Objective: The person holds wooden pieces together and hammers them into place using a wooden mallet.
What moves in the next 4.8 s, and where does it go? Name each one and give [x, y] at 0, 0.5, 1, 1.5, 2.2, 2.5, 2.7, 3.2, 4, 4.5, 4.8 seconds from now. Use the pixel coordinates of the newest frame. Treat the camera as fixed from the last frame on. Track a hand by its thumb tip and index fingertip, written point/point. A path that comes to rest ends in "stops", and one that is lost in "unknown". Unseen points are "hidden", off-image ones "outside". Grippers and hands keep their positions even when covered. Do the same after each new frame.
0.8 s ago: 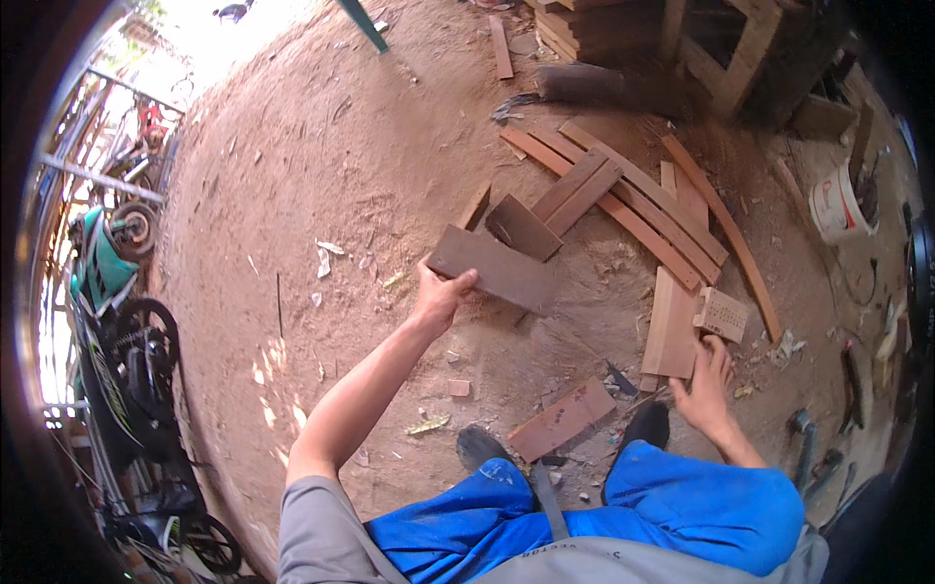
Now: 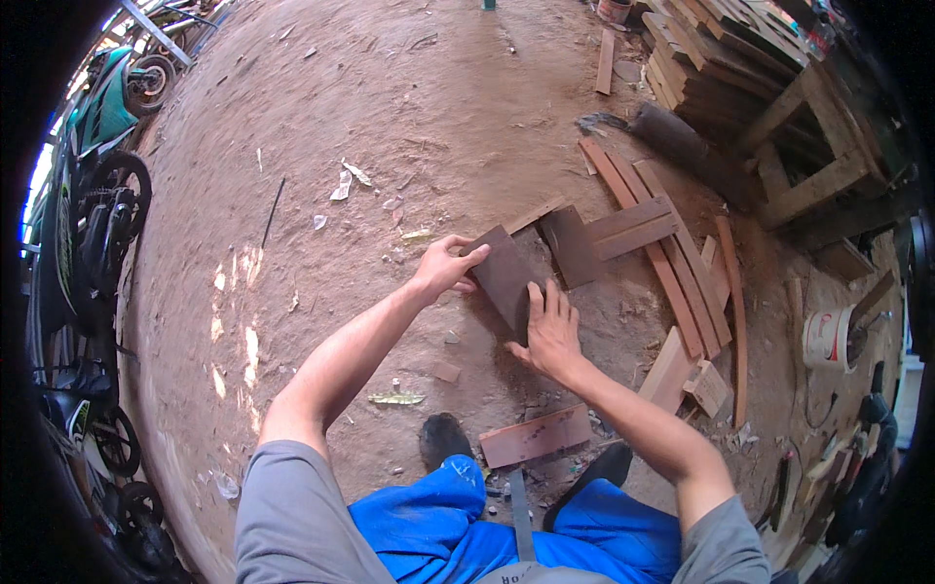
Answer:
L-shaped assembly of brown boards: [507, 277] [488, 257] [485, 261] [481, 262] [479, 270] [490, 267] [487, 266] [481, 271] [478, 284] stops
left hand: [487, 248]/[471, 244] [470, 219]/[458, 239] [454, 249]/[452, 230] [456, 237]/[457, 228] [455, 237]/[450, 231] [450, 235]/[449, 229] [451, 233]/[451, 225] [454, 234]/[450, 224] [460, 245]/[460, 235] stops
right hand: [517, 344]/[536, 283] [471, 316]/[501, 252] [476, 321]/[504, 254] [468, 321]/[502, 253] [465, 325]/[504, 266] [515, 309]/[511, 307] [507, 308]/[497, 315] [488, 318]/[481, 321] [500, 278]/[466, 284] [475, 293]/[451, 295] [510, 270]/[456, 283]

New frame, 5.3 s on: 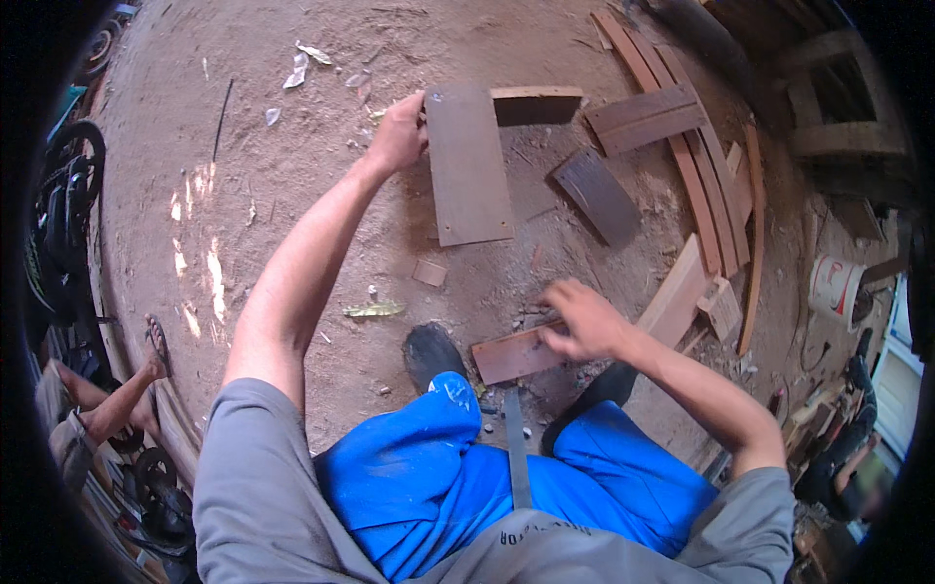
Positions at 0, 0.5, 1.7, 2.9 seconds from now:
L-shaped assembly of brown boards: [469, 161] [469, 162] [459, 163] [446, 164]
short reddish wooden plank: [519, 355] [524, 353] [527, 258] [723, 147]
small dark brown board: [596, 197] [596, 197] [596, 197] [555, 230]
right hand: [551, 336]/[544, 300] [582, 345]/[569, 314] [570, 273]/[565, 252] [578, 246]/[604, 212]

